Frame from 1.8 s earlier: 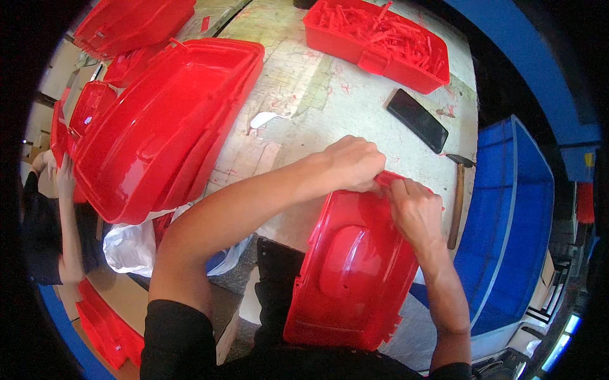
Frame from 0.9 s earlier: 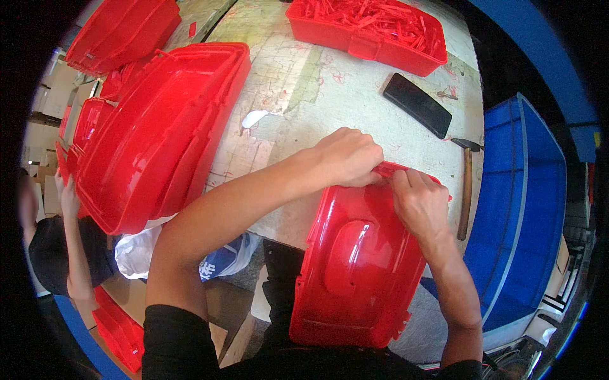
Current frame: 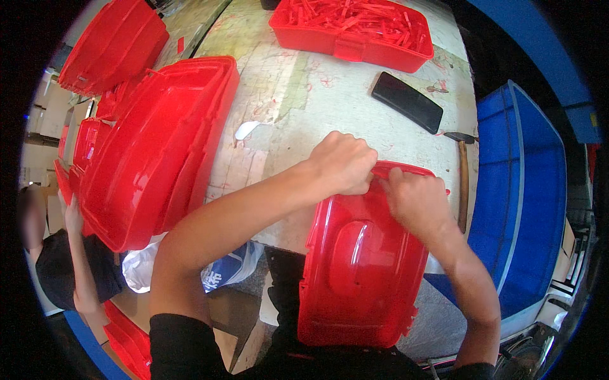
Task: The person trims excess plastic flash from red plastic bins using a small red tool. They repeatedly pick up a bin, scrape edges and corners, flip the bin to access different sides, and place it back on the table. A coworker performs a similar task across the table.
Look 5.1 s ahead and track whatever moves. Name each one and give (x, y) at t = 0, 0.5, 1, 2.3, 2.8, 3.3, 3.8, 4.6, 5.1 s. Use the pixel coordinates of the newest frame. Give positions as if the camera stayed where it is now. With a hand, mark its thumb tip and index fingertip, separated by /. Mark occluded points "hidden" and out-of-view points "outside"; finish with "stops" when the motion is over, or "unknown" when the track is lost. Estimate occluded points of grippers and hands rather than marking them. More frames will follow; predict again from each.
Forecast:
red plastic toolbox lid: (364, 256) (362, 253) (367, 246) (367, 238) (363, 236) (362, 235) (362, 234) (362, 232) (351, 215)
left hand: (364, 177)/(354, 168) (367, 167)/(358, 160) (367, 157)/(359, 152) (368, 152)/(359, 143) (358, 149)/(347, 142) (358, 149)/(350, 140) (352, 148)/(348, 140) (363, 148)/(371, 122) (330, 143)/(361, 117)
right hand: (388, 182)/(397, 186) (384, 171)/(395, 182) (389, 159)/(394, 167) (381, 155)/(395, 164) (380, 168)/(384, 173) (382, 165)/(387, 169) (378, 153)/(382, 160) (397, 128)/(399, 124) (393, 30)/(399, 34)

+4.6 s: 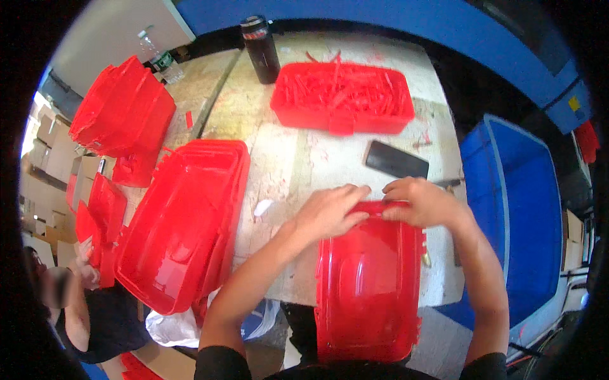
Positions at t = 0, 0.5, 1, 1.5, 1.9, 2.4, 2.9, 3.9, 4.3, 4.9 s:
red plastic toolbox lid: (369, 283) (359, 270) (346, 274) (345, 261) (340, 290) (357, 304) (359, 299) (353, 305) (354, 304) (358, 301)
thin red plastic strips: hidden (386, 83) (413, 234) (473, 291) (454, 278) (466, 258) (440, 270) (446, 259) (448, 255) (456, 257)
left hand: (363, 214)/(367, 191) (335, 212)/(358, 187) (397, 257)/(409, 237) (424, 250)/(436, 236) (378, 230)/(372, 212) (383, 238)/(394, 211) (399, 229)/(384, 222) (386, 243)/(375, 229) (385, 244)/(375, 231) (383, 238)/(379, 228)
right hand: (388, 193)/(391, 189) (377, 95)/(382, 97) (434, 259)/(418, 262) (481, 292)/(474, 294) (458, 285)/(451, 281) (421, 251)/(423, 252) (440, 251)/(431, 244) (407, 247)/(409, 249) (407, 247)/(409, 251) (400, 243)/(413, 246)

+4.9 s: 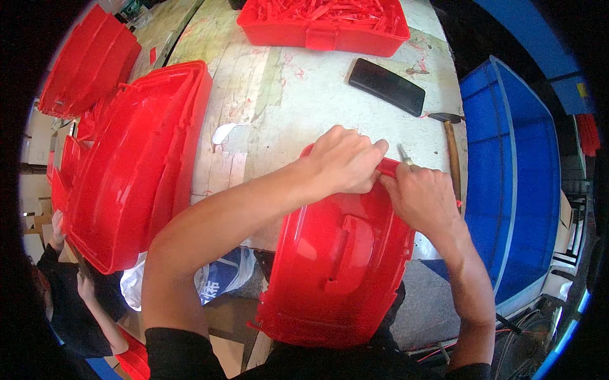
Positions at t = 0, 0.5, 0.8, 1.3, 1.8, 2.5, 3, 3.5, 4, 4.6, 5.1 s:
red plastic toolbox lid: (338, 249) (341, 250) (344, 252) (346, 250) (344, 246) (341, 243) (340, 243) (342, 242) (341, 240) (341, 237) (344, 235)
thin red plastic strips: (458, 203) (451, 205) (447, 205) (450, 176) (441, 190) (440, 183) (440, 182) (443, 173) (438, 188) stops
left hand: (369, 171)/(365, 158) (371, 173)/(366, 162) (371, 168)/(368, 156) (371, 160)/(371, 149) (363, 158)/(364, 144) (357, 153)/(357, 142) (358, 150)/(357, 141) (362, 152)/(358, 143) (366, 152)/(358, 141) stops
right hand: (390, 178)/(406, 184) (388, 179)/(398, 188) (394, 178)/(399, 181) (398, 166)/(401, 169) (389, 161)/(397, 165) (384, 154)/(393, 154) (384, 153)/(393, 154) (391, 154)/(394, 150) (389, 161)/(392, 163) (387, 161)/(390, 161) (387, 156)/(389, 154)

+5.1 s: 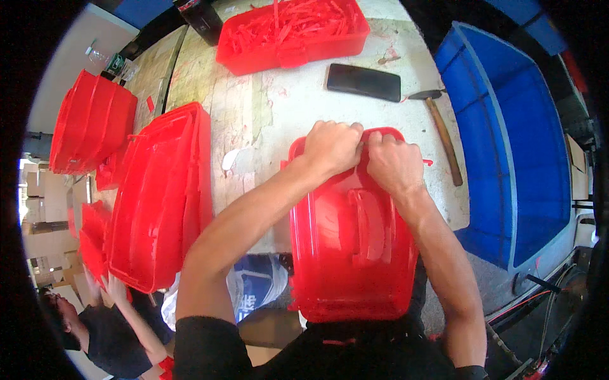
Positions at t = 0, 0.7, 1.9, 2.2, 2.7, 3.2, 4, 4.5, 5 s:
red plastic toolbox lid: (354, 226) (353, 231) (352, 227) (352, 224) (353, 224) (345, 220) (336, 232) (337, 215) (351, 201)
thin red plastic strips: (427, 161) (424, 131) (421, 171) (421, 156) (426, 156) (370, 141) hidden hidden hidden
small yellow-handled trimming knife: hidden hidden (421, 180) hidden hidden hidden hidden (444, 206) (433, 183)
left hand: (357, 144)/(350, 136) (356, 138)/(351, 132) (355, 143)/(349, 136) (352, 145)/(349, 138) (353, 148)/(354, 137) (335, 134)/(351, 123) (288, 160)/(290, 138) (365, 178)/(356, 159) (386, 152)/(373, 132)
right hand: (376, 145)/(378, 144) (374, 146)/(377, 146) (372, 152)/(376, 156) (372, 149)/(376, 151) (377, 149)/(379, 148) (373, 138)/(371, 132) (347, 149)/(345, 132) (443, 207)/(439, 205) (432, 184)/(426, 200)

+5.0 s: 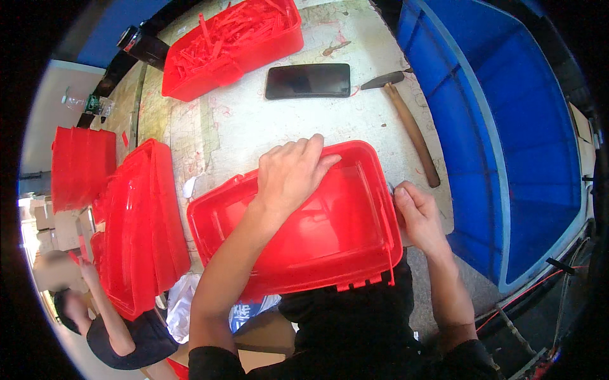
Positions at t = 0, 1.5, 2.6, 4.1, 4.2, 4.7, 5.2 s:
red plastic toolbox lid: (300, 220) (288, 233) (289, 236) (286, 235) (286, 235) stops
small yellow-handled trimming knife: (393, 191) (393, 187) (393, 185) (445, 177) (428, 196) (421, 192) hidden
left hand: (336, 159)/(318, 140) (337, 161)/(318, 157) (338, 159)/(319, 158) (329, 158)/(309, 158) (328, 159)/(308, 160) (320, 162)/(301, 163) (320, 163)/(299, 164)
right hand: (397, 190)/(393, 208) (401, 189)/(410, 199) (402, 185)/(414, 194) (434, 169)/(435, 167) (417, 189)/(427, 180) (408, 190)/(412, 191) (380, 189)/(386, 184)

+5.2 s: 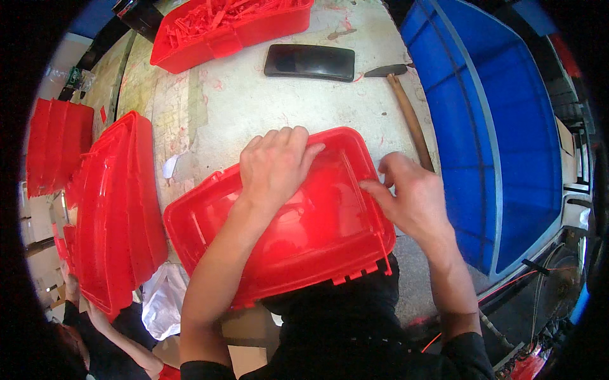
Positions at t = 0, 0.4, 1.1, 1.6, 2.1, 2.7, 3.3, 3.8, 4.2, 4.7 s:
red plastic toolbox lid: (284, 217) (280, 213) (278, 234) (277, 229) (279, 226) (280, 235) (286, 235) (286, 234) (284, 231) (266, 205)
small yellow-handled trimming knife: hidden hidden hidden hidden (378, 238) (393, 207) (403, 204) (404, 246) (417, 240) hidden
left hand: (318, 146)/(297, 146) (305, 134)/(283, 134) (221, 239)/(197, 224) (347, 177)/(332, 161) (350, 171)/(330, 159) (349, 169)/(329, 158) (351, 165)/(337, 153) (351, 165)/(340, 149) (352, 162)/(334, 148) (271, 137)/(257, 125)
right hand: (381, 175)/(386, 171) (383, 208)/(392, 197) (404, 248)/(397, 244) (384, 211)/(373, 235) (380, 237)/(375, 261) (399, 213)/(403, 219) (407, 210)/(412, 217) (407, 253)/(410, 259) (397, 252)/(406, 238) (419, 184)/(423, 180)

